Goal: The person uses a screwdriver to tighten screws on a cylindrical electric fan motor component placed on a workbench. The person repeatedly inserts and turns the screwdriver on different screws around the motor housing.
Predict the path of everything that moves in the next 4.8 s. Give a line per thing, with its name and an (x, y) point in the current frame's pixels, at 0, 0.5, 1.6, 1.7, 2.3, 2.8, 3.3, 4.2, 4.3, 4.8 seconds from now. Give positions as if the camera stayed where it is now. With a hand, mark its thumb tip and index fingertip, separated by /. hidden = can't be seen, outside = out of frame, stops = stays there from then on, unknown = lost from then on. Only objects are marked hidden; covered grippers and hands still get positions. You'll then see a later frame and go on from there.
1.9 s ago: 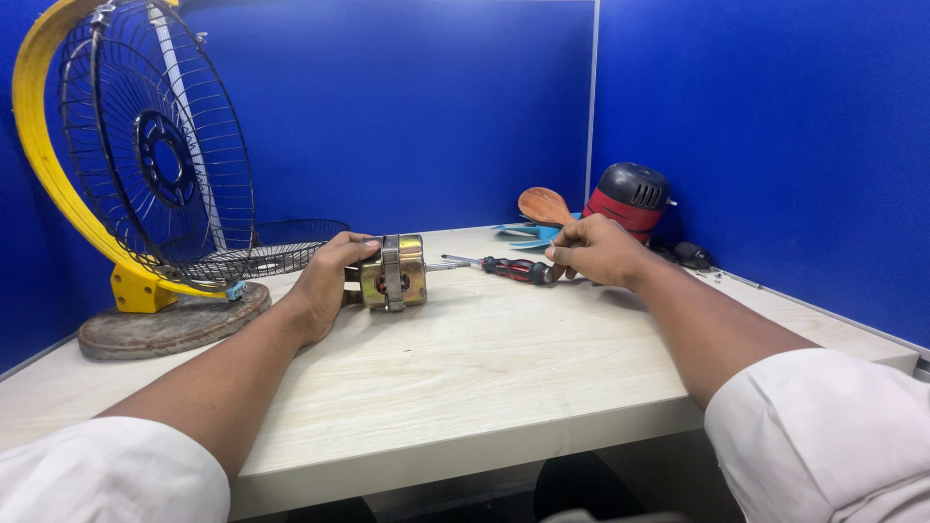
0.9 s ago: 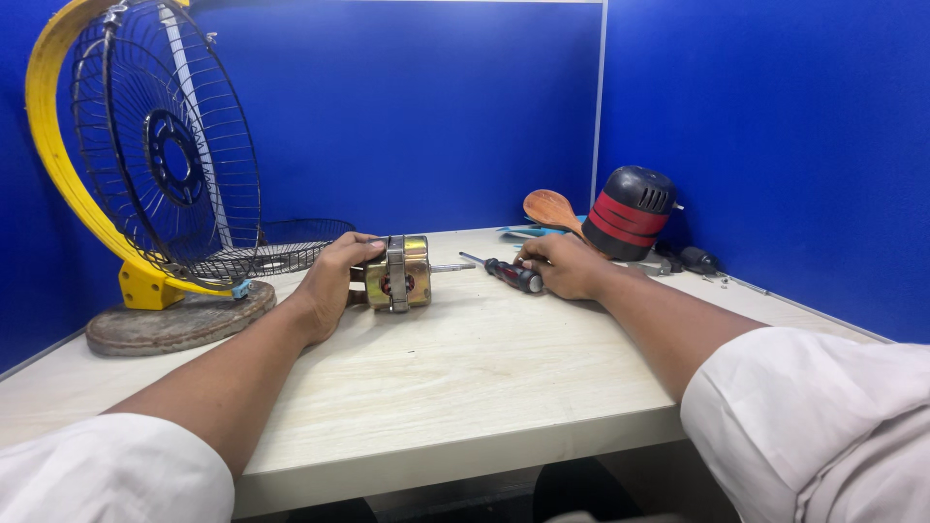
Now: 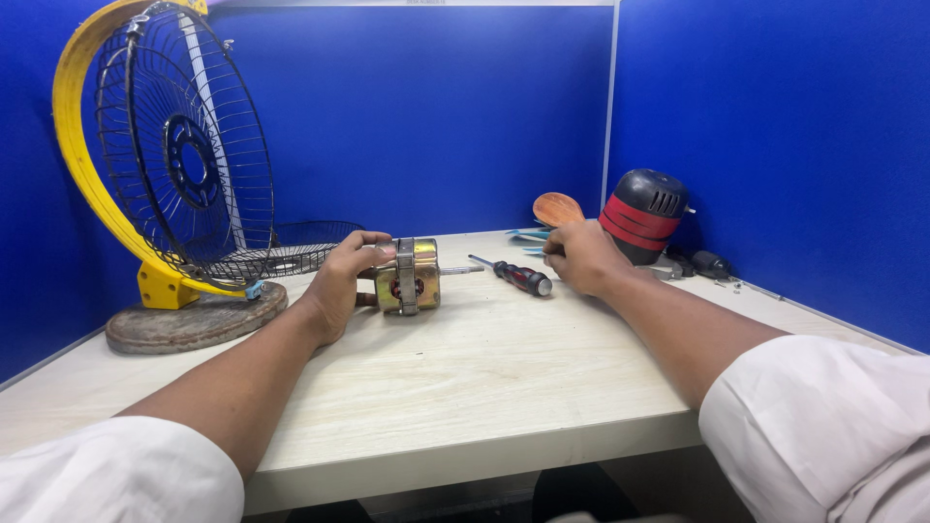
long silver screw: hidden (475, 219) (427, 224) (429, 225) (436, 257) (435, 261) hidden hidden hidden hidden
left hand: (387, 251)/(394, 242) (388, 238)/(380, 236) (406, 240)/(402, 238) (397, 240)/(395, 242) (374, 252)/(371, 255) (381, 244)/(376, 251) (383, 250)/(380, 254) (396, 251)/(390, 254) stops
right hand: (548, 261)/(546, 252) (471, 231)/(472, 226) (418, 234)/(418, 231) (418, 234)/(417, 231) (435, 267)/(437, 260) (436, 269)/(441, 264) (439, 256)/(435, 248) (434, 247)/(430, 242) stops

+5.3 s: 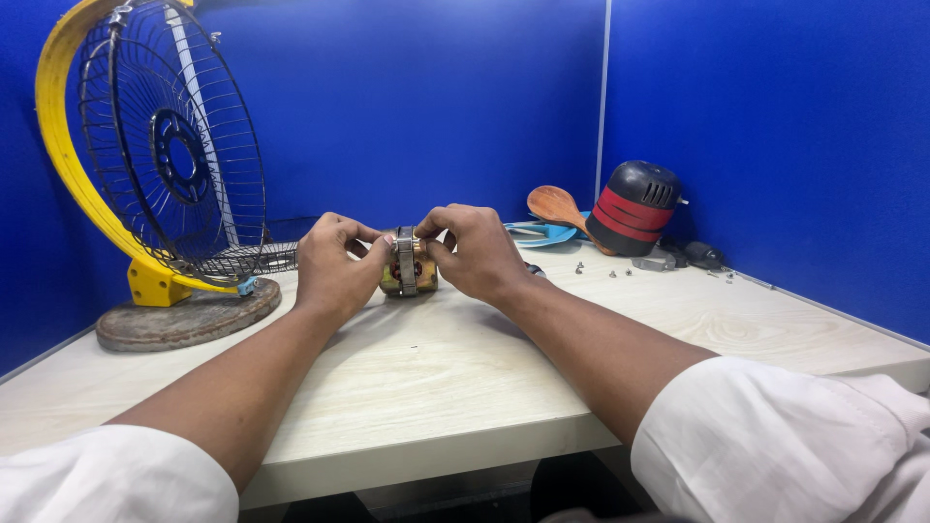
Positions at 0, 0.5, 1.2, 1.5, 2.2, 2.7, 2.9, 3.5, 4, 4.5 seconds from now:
red and black screwdriver: (532, 269) (532, 269) (532, 269) (532, 269) (532, 269) (532, 269) (500, 262) (501, 261) (518, 213) (523, 233)
left hand: (389, 240)/(379, 248) (388, 241)/(380, 251) (389, 240)/(380, 251) (389, 241)/(379, 251) (402, 246)/(389, 251) (398, 247)/(389, 251) (401, 249)/(389, 253) (417, 257)/(392, 255) stops
right hand: (423, 244)/(420, 235) (424, 246)/(420, 236) (429, 245)/(419, 239) (426, 247)/(419, 238) (422, 244)/(421, 236) (486, 245)/(476, 231) (499, 279)/(509, 254) (508, 266)/(516, 253) (541, 211)/(532, 219) (547, 234)/(536, 230)

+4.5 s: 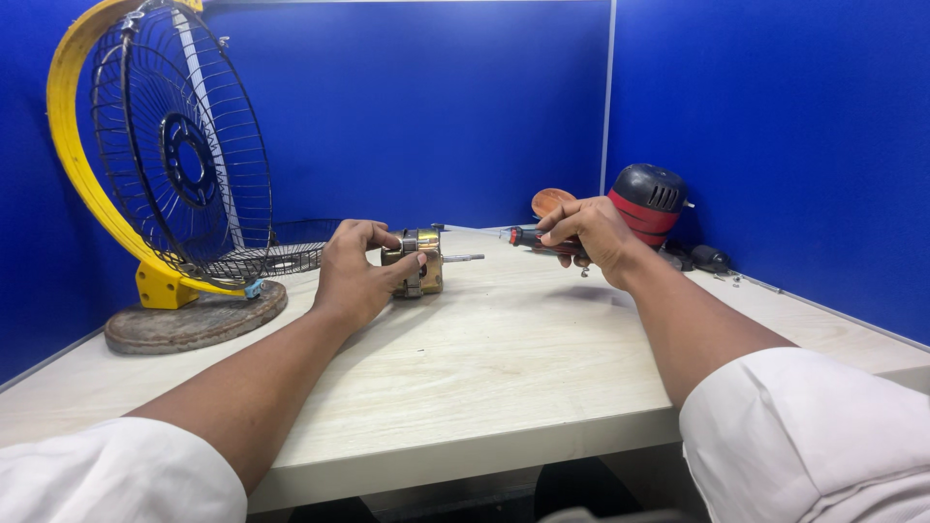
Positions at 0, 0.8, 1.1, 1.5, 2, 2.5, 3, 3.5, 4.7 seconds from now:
left hand: (421, 260)/(395, 254) (426, 241)/(398, 253) (423, 245)/(398, 254) (423, 245)/(400, 255) (421, 244)/(398, 253) (420, 244)/(398, 255) (409, 235)/(399, 255) (396, 239)/(393, 253) (397, 245)/(397, 249)
right hand: (550, 238)/(539, 234) (567, 240)/(548, 244) (560, 244)/(546, 251) (561, 239)/(559, 248) (559, 237)/(550, 234) (552, 229)/(547, 237) (551, 241)/(543, 231) (551, 237)/(547, 238) (543, 224)/(543, 229)

